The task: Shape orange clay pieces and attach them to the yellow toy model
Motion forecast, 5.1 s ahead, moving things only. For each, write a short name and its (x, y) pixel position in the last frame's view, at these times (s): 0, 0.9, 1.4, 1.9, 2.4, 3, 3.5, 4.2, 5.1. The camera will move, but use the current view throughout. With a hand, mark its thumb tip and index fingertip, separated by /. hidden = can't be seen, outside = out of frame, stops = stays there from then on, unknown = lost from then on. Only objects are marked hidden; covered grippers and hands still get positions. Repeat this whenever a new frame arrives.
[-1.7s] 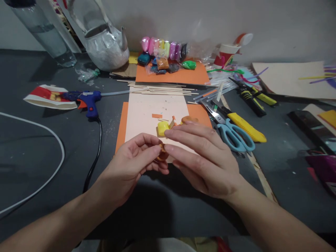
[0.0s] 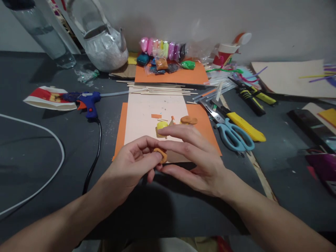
left hand: (167, 154)/(167, 153) (167, 153)/(171, 157) (170, 151)/(168, 147) (168, 148)/(166, 147) (169, 147)/(161, 145) (163, 144)/(162, 141) (164, 144)/(161, 147) (168, 157)/(167, 152) (172, 156)/(171, 156)
right hand: (163, 168)/(157, 146) (168, 162)/(157, 147) (166, 162)/(154, 142) (167, 172)/(155, 141) (157, 182)/(152, 137) (158, 183)/(151, 138) (163, 187)/(153, 138) (166, 176)/(155, 149) (170, 180)/(152, 145)

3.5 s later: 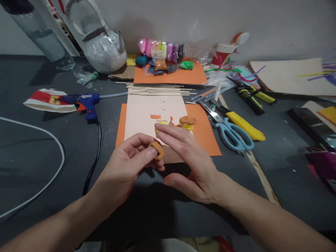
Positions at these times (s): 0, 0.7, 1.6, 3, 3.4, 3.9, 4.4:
small orange clay piece: (157, 150) (160, 159) (162, 160) (158, 154) (162, 162) (161, 161) (163, 163)
left hand: (163, 145)/(159, 148) (167, 157)/(166, 153) (171, 156)/(169, 156) (168, 151)/(164, 155) (171, 164)/(171, 159) (171, 158)/(169, 159) (172, 159)/(167, 162)
right hand: (162, 188)/(152, 138) (164, 177)/(153, 150) (168, 180)/(151, 145) (161, 181)/(153, 144) (165, 182)/(153, 150) (172, 172)/(155, 151) (170, 171)/(154, 154)

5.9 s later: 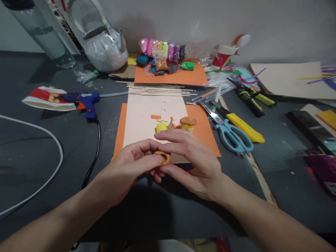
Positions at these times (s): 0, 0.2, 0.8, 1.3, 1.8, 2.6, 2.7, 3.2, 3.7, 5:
small orange clay piece: (162, 158) (162, 157) (164, 152) (168, 145) (168, 144) (168, 147) (168, 145) (166, 144) (160, 154) (160, 154)
left hand: (167, 155)/(172, 155) (169, 154)/(177, 151) (161, 142)/(177, 144) (161, 140)/(177, 132) (161, 139)/(177, 132) (158, 131)/(175, 133) (158, 136)/(175, 135) (150, 134)/(172, 131) (165, 149)/(169, 147) (167, 150)/(177, 155)
right hand: (159, 167)/(156, 149) (160, 168)/(156, 148) (169, 157)/(161, 140) (169, 154)/(169, 154) (171, 153)/(168, 154) (172, 157)/(171, 145) (173, 154)/(173, 142) (168, 151)/(172, 141) (165, 159)/(162, 147) (164, 166)/(156, 144)

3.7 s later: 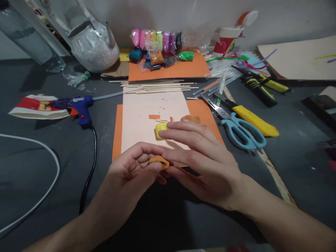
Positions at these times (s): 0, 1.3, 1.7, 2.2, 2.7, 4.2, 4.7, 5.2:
left hand: (164, 157)/(168, 155) (167, 158)/(178, 163) (168, 159)/(180, 164) (169, 161)/(179, 162) (162, 153)/(179, 169) (157, 149)/(205, 158) unknown
right hand: (165, 168)/(160, 154) (164, 179)/(153, 153) (168, 179)/(154, 156) (167, 168)/(160, 162) (167, 164)/(159, 158) outside/(109, 183) unknown

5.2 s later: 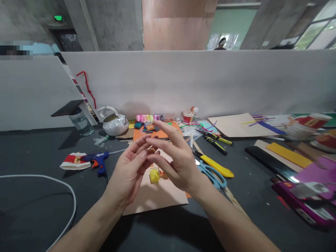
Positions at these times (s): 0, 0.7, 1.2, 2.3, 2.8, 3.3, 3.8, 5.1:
small orange clay piece: (151, 151) (151, 150) (150, 150) (153, 149) (150, 149) (148, 149) (152, 150) (145, 148)
left hand: (151, 146)/(150, 135) (155, 155)/(151, 154) (151, 144)/(157, 146) (153, 152)/(154, 149) (149, 148)/(148, 148) (149, 148)/(147, 147) (155, 153)/(151, 151) (148, 147)/(147, 144)
right hand: (150, 152)/(147, 142) (151, 156)/(153, 159) (153, 150)/(152, 145) (153, 149)/(153, 146) (155, 149)/(153, 149) (156, 146)/(153, 145) (153, 150)/(152, 152) (149, 156)/(141, 155)

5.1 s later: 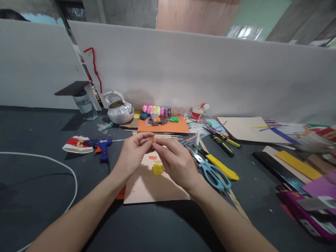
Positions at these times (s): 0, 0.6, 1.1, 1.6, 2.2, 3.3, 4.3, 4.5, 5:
small orange clay piece: (154, 139) hidden hidden hidden hidden (156, 154) (166, 144) (164, 145) (163, 146)
left hand: (158, 138)/(156, 136) (167, 142)/(168, 144) (157, 136)/(165, 139) (133, 131)/(162, 130) (146, 138)/(161, 130) (146, 133)/(163, 125) (168, 146)/(168, 135) (165, 141)/(166, 140) (166, 143)/(166, 141)
right hand: (158, 148)/(150, 146) (159, 147)/(152, 129) (160, 147)/(150, 133) (140, 191)/(136, 145) (136, 177)/(135, 142) (156, 156)/(155, 152) (168, 144)/(163, 139) (165, 148)/(163, 143) (164, 149)/(161, 141)

